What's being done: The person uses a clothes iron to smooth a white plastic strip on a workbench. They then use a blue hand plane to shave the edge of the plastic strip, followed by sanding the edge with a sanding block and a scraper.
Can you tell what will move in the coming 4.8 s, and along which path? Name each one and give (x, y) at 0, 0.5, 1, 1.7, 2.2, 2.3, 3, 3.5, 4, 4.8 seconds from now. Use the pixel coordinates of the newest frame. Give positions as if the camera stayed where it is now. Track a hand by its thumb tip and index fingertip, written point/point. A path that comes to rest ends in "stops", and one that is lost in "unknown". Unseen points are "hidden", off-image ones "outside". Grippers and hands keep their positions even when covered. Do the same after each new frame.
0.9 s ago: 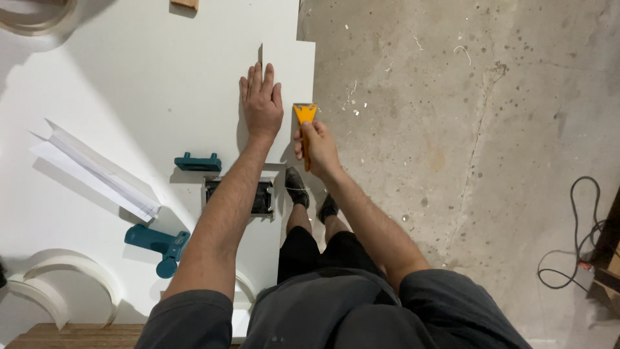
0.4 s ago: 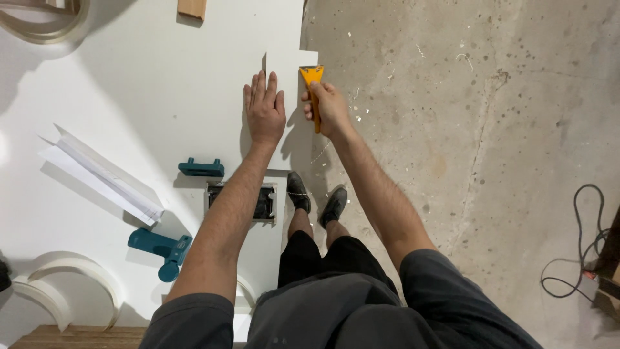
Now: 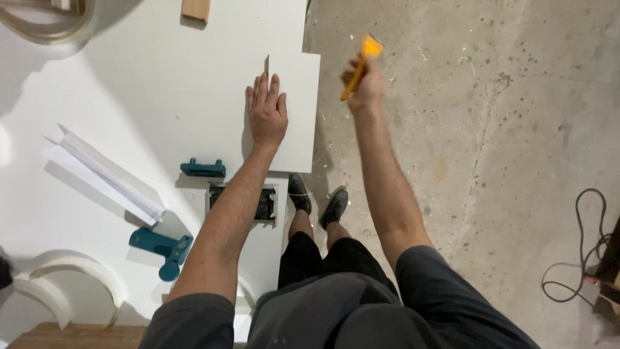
yellow scraper: (362, 64) (328, 56) (291, 236) (246, 239) stops
black hand sanding block: (252, 204) (252, 204) (252, 204) (254, 210) (352, 181) (349, 172) (326, 74) (324, 68) (325, 61) (315, 130)
right hand: (355, 56)/(350, 58) (310, 55)/(320, 60) (287, 249)/(284, 234) (253, 221)/(257, 210) (369, 175)/(348, 176) (367, 167)/(348, 163) (340, 64)/(335, 74) (334, 61)/(332, 67) (323, 53)/(331, 52) (312, 125)/(318, 128)

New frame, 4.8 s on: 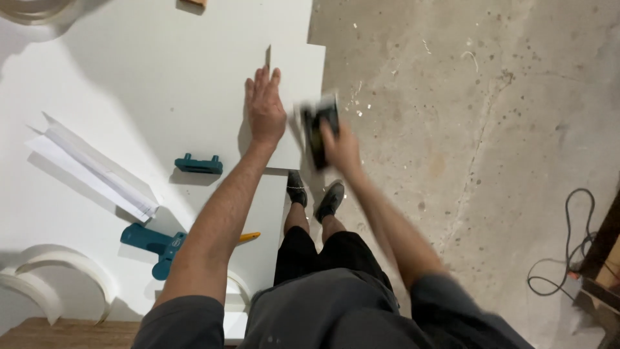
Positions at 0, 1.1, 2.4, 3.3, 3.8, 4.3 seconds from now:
black hand sanding block: (321, 133) (318, 193) (316, 72) (324, 56) (274, 220) (259, 222)
right hand: (318, 128)/(323, 130) (316, 201)/(320, 191) (315, 63)/(322, 65) (321, 47)/(325, 50) (250, 238)/(258, 226) (298, 154)/(305, 144)

